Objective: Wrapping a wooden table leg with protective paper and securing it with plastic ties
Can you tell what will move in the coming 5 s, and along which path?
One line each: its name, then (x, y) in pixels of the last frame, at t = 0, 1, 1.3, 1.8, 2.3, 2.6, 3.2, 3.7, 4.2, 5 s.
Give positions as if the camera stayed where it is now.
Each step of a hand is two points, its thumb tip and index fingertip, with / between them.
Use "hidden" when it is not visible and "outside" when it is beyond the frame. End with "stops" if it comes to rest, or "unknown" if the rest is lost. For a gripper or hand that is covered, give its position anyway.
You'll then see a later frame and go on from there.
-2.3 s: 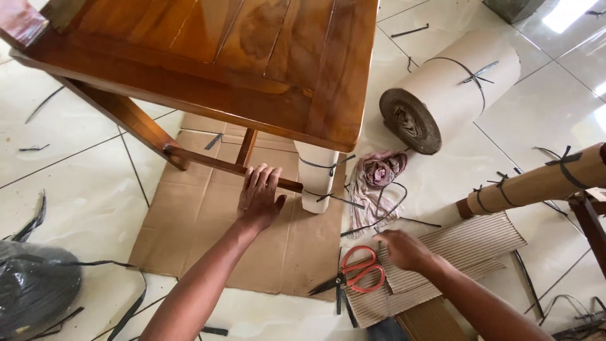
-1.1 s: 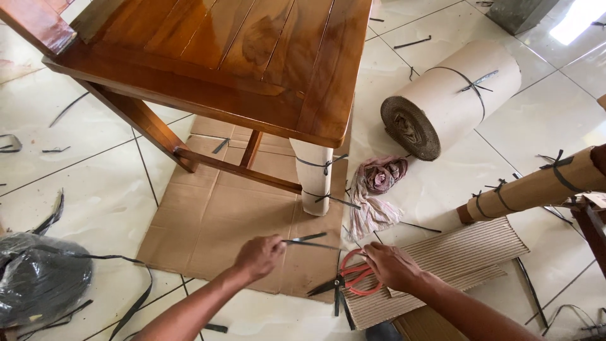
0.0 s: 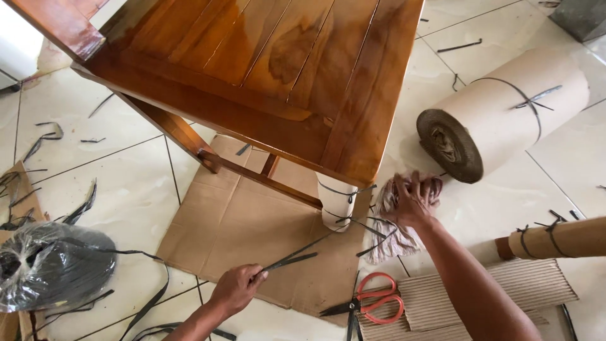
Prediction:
black plastic tie: (294, 255) (328, 266) (348, 305) (325, 291) (345, 264) (336, 280) (344, 279) (335, 254) (336, 247) (363, 237)
red-handled scissors: (364, 302) (364, 302) (364, 302) (364, 302) (364, 302) (363, 306) (391, 327) (402, 315) stops
pinkish cloth rag: (402, 205) (464, 325) (539, 325) stops
thin black plastic strip: (441, 295) (441, 295) (441, 295) (416, 290) (449, 297) stops
left hand: (265, 274)/(256, 285) (330, 301)/(323, 302) (320, 323)/(324, 321) (298, 310)/(298, 310) (338, 291)/(322, 303) (300, 279)/(296, 284) (321, 276)/(314, 286) (307, 258)/(306, 269) (329, 246)/(319, 256) (312, 206)/(311, 198)
right hand: (378, 214)/(396, 174) outside/(451, 305) (430, 286)/(437, 286) (435, 287)/(440, 295) (332, 293)/(325, 272) (362, 321)/(349, 290) (375, 316)/(386, 311) (365, 255)/(366, 255) (343, 262)/(342, 248) (370, 197)/(370, 197)

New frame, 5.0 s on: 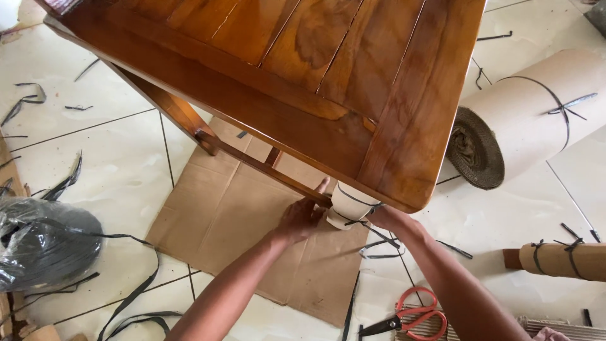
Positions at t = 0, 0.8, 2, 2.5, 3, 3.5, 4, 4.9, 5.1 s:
black plastic tie: (381, 242) (371, 224) (368, 261) (367, 254) (365, 254) (375, 254) (364, 252) (359, 247) (356, 247)
left hand: (330, 209)/(327, 198) (336, 229)/(334, 231) (376, 295)/(379, 294) outside (353, 249)/(362, 248) (367, 261)/(372, 261) (367, 262)/(370, 259) (355, 262)/(359, 255) (352, 253)/(350, 245)
right hand: (387, 196)/(386, 196) (374, 236)/(366, 231) (379, 274)/(378, 275) (369, 257)/(366, 267) (375, 262)/(371, 274) (377, 263)/(373, 267) (373, 283)/(373, 285) (363, 262)/(363, 260) (366, 270)/(365, 269)

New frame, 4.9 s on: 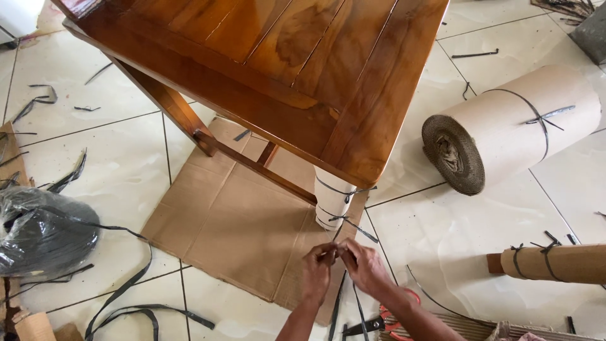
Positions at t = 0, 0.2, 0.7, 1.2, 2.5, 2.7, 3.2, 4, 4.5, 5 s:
black plastic tie: (337, 239) (334, 238) (334, 240) (337, 240) (331, 234) (331, 231) (331, 231) (328, 230) (331, 222) (330, 225)
left hand: (333, 252)/(337, 247) (331, 244)/(330, 237) (329, 240)/(333, 239) (333, 237)/(336, 241) (328, 240)/(329, 241) (324, 233)/(331, 235) (329, 235)/(337, 231) (322, 237)/(322, 235) (329, 235)/(331, 239) (315, 223)/(319, 234)
right hand: (340, 253)/(340, 250) (342, 259)/(341, 258) (350, 265)/(349, 266) (352, 269)/(355, 270) (337, 241)/(335, 236) (339, 237)/(338, 235) (338, 232)/(340, 233) (338, 232)/(335, 228) (348, 215)/(345, 210) (343, 227)/(345, 239)

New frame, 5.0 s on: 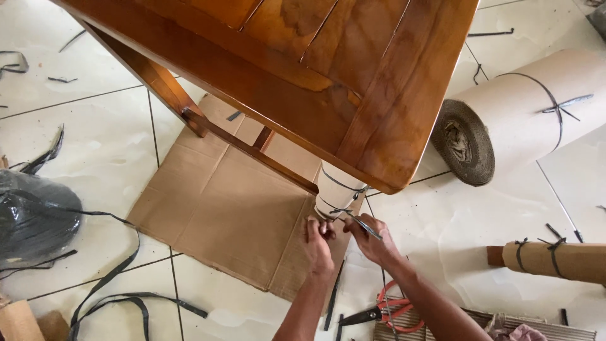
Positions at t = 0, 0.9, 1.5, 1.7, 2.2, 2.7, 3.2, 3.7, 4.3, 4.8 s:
black plastic tie: (334, 220) (338, 221) (334, 218) (336, 220) (337, 224) (338, 232) (335, 228) stops
left hand: (318, 216)/(322, 229) (313, 203)/(321, 211) (318, 213)/(323, 223) (323, 218)/(326, 223) (316, 218)/(320, 227) (323, 233)/(330, 236) (327, 232)/(333, 231) (335, 229)/(333, 232) (334, 231)/(340, 236) (332, 232)/(336, 234)
right hand: (348, 222)/(350, 235) (350, 213)/(352, 229) (353, 195)/(350, 202) (350, 196)/(353, 205) (351, 224)/(352, 220) (347, 238)/(342, 230) (342, 239)/(342, 233) (341, 234)/(339, 232) stops

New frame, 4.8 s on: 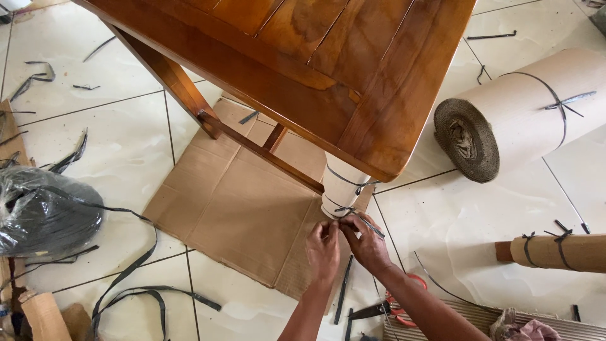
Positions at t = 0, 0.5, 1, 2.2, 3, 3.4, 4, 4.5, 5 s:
black plastic tie: (336, 221) (337, 220) (337, 219) (343, 240) (345, 229) (344, 229) (343, 227) stops
red-handled scissors: (389, 307) (389, 307) (389, 307) (389, 307) (401, 313) (404, 285) (375, 260) (376, 260) (370, 251)
left hand: (334, 224)/(338, 227) (336, 223)/(338, 225) (333, 221)/(333, 224) (329, 229)/(331, 229) (341, 237)/(343, 239) (339, 238)/(341, 240) (338, 243)/(343, 236) stops
right hand: (340, 227)/(340, 223) (341, 225)/(339, 222) (341, 225)/(341, 222) (352, 261)/(354, 265) (415, 320)/(399, 293) (414, 305)/(404, 277) (378, 271)/(369, 256) (382, 268)/(371, 258) (374, 258)/(364, 249)

